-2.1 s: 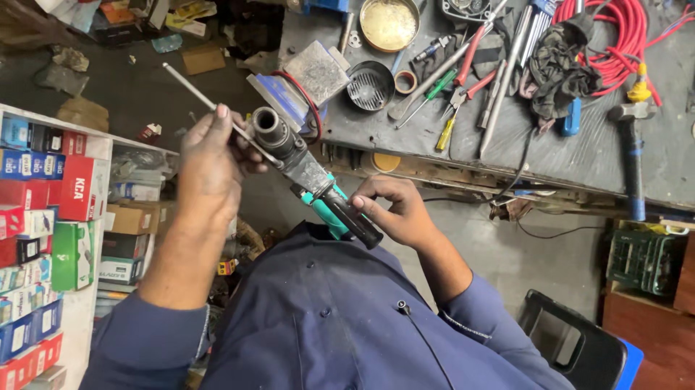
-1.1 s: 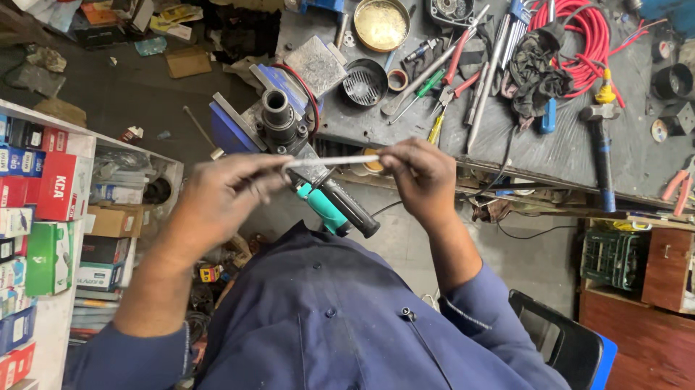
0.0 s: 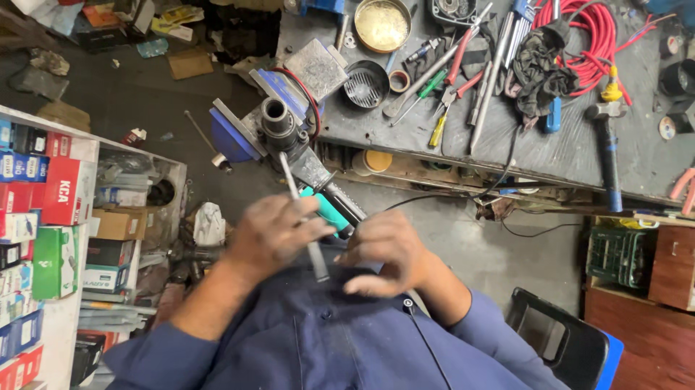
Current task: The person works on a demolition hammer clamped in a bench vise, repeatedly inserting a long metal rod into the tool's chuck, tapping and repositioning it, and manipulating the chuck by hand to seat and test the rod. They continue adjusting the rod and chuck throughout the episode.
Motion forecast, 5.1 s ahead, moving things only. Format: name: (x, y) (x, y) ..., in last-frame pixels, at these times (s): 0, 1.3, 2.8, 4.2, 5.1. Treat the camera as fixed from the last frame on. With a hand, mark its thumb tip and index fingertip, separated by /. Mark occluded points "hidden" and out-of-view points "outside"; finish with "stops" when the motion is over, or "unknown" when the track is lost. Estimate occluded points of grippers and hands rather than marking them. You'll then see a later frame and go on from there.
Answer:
long silver hex key rod: (303, 214) (345, 211) (364, 159) (336, 139) (230, 106)
left hand: (319, 230)/(319, 219) (324, 226)/(335, 221) (284, 168)/(300, 155) (270, 163)/(263, 164) (214, 90)/(229, 95)
right hand: (349, 289)/(348, 264) (375, 240)/(383, 183) (403, 160)/(403, 158) (384, 121)/(385, 114) (390, 222)/(391, 211)

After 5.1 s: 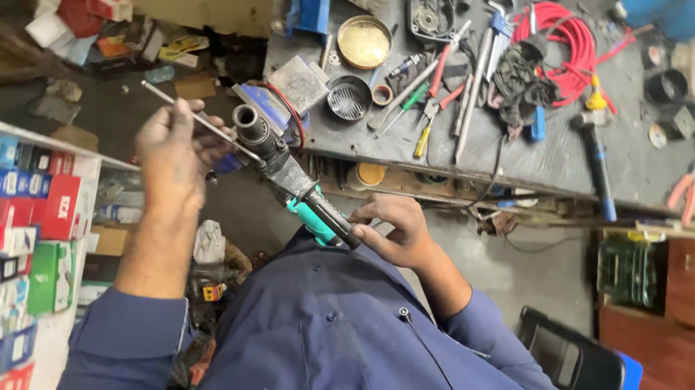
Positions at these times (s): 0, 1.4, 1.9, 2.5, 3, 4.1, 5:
long silver hex key rod: (202, 120) (360, 139) (349, 130) (322, 151) (270, 202) (177, 149) (218, 112)
left hand: (185, 106)/(201, 110) (307, 169)/(308, 153) (302, 163)/(300, 153) (270, 173)/(288, 153) (269, 216)/(275, 198) (159, 159)/(179, 155) (200, 111)/(214, 101)
right hand: (356, 230)/(357, 219) (379, 138)/(372, 123) (365, 130)/(356, 117) (339, 167)/(347, 154) (265, 280)/(299, 234) (242, 221)/(242, 212) (342, 220)/(334, 219)

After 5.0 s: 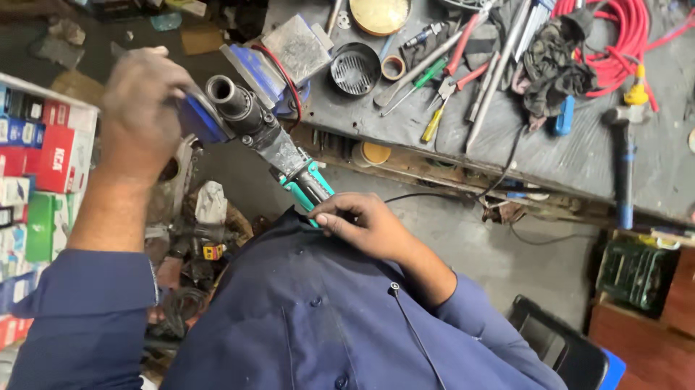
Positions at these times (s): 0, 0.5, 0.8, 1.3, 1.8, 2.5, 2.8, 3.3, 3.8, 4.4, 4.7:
long silver hex key rod: (187, 93) (284, 190) (308, 148) (299, 104) (305, 109) (285, 127) (255, 195) (166, 186) (137, 164) (281, 133) (286, 121)
left hand: (167, 91)/(181, 82) (279, 176)/(254, 167) (241, 155)/(233, 142) (248, 147)/(239, 140) (249, 144)/(240, 135) (220, 154)/(219, 149) (211, 169)/(217, 153) (142, 142)/(171, 134) (93, 128)/(99, 107) (228, 156)/(223, 134) (237, 146)/(230, 139)
right hand: (320, 221)/(314, 219) (301, 226)/(292, 199) (339, 155)/(330, 146) (323, 104)/(317, 94) (326, 111)/(312, 100) (308, 128)/(307, 119) (269, 216)/(277, 207) (101, 199)/(130, 180) (136, 149)/(122, 138) (275, 142)/(284, 129) (280, 132)/(287, 119)

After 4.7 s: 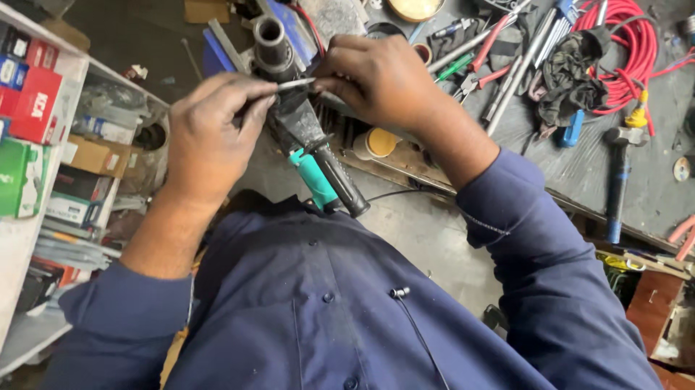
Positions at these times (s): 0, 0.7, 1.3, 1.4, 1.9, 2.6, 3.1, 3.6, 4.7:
long silver hex key rod: (326, 78) (331, 86) (240, 156) (234, 152) (236, 167) (309, 154) (306, 92) (295, 70) (326, 109)
left hand: (270, 97)/(264, 88) (261, 89)/(266, 76) (195, 67)/(215, 51) (194, 64)/(216, 49) (209, 65)/(234, 53) (227, 83)/(244, 63) (245, 80)/(244, 57) (262, 94)/(250, 90) (242, 92)/(235, 81)
right hand: (316, 90)/(325, 77) (316, 84)/(349, 74) (162, 129)/(171, 135) (158, 120)/(165, 132) (185, 140)/(177, 148) (291, 131)/(307, 128) (310, 70)/(323, 57) (310, 64)/(320, 48) (305, 105)/(346, 113)

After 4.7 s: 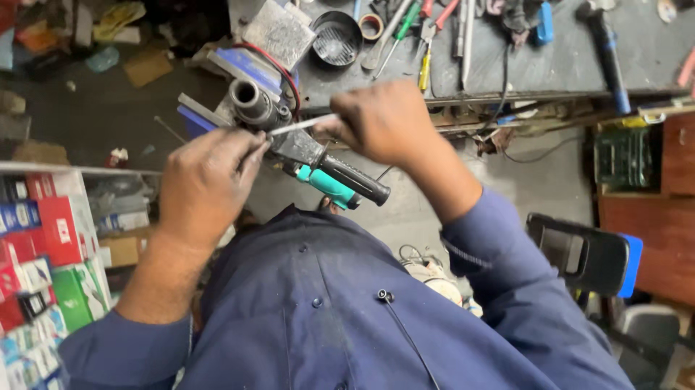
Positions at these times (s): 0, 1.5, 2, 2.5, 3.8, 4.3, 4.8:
long silver hex key rod: (324, 119) (218, 180) (219, 187) (219, 187) (328, 178) (325, 101) (325, 104)
left hand: (263, 148)/(254, 141) (197, 249)/(213, 182) unknown
right hand: (316, 131)/(352, 120) (417, 182)/(420, 173) (364, 169)/(364, 156) (375, 182)/(379, 170) (360, 200)/(347, 178) (346, 108)/(333, 94) (348, 106)/(326, 95)

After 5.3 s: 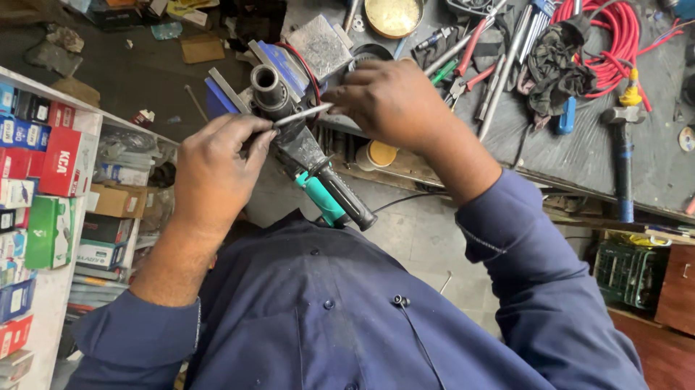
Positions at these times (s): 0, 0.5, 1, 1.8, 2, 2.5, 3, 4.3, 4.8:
long silver hex key rod: (325, 107) (317, 95) (319, 99) (326, 102) (321, 106) (325, 126) (279, 179) (242, 185) (227, 181)
left hand: (272, 135)/(264, 125) (272, 136)/(264, 127) (279, 131)/(264, 130) (340, 165)/(333, 153) (395, 142)/(387, 74) (388, 189)/(372, 99) (271, 296)/(319, 213) (184, 264)/(195, 258) (155, 247)/(165, 243)
right hand: (342, 116)/(331, 96) (334, 98)/(318, 86) (340, 99)/(320, 88) (346, 106)/(358, 92) (365, 93)/(371, 77) (374, 139)/(380, 127) (294, 250)/(314, 240) (214, 158)/(203, 174) (213, 143)/(189, 160)

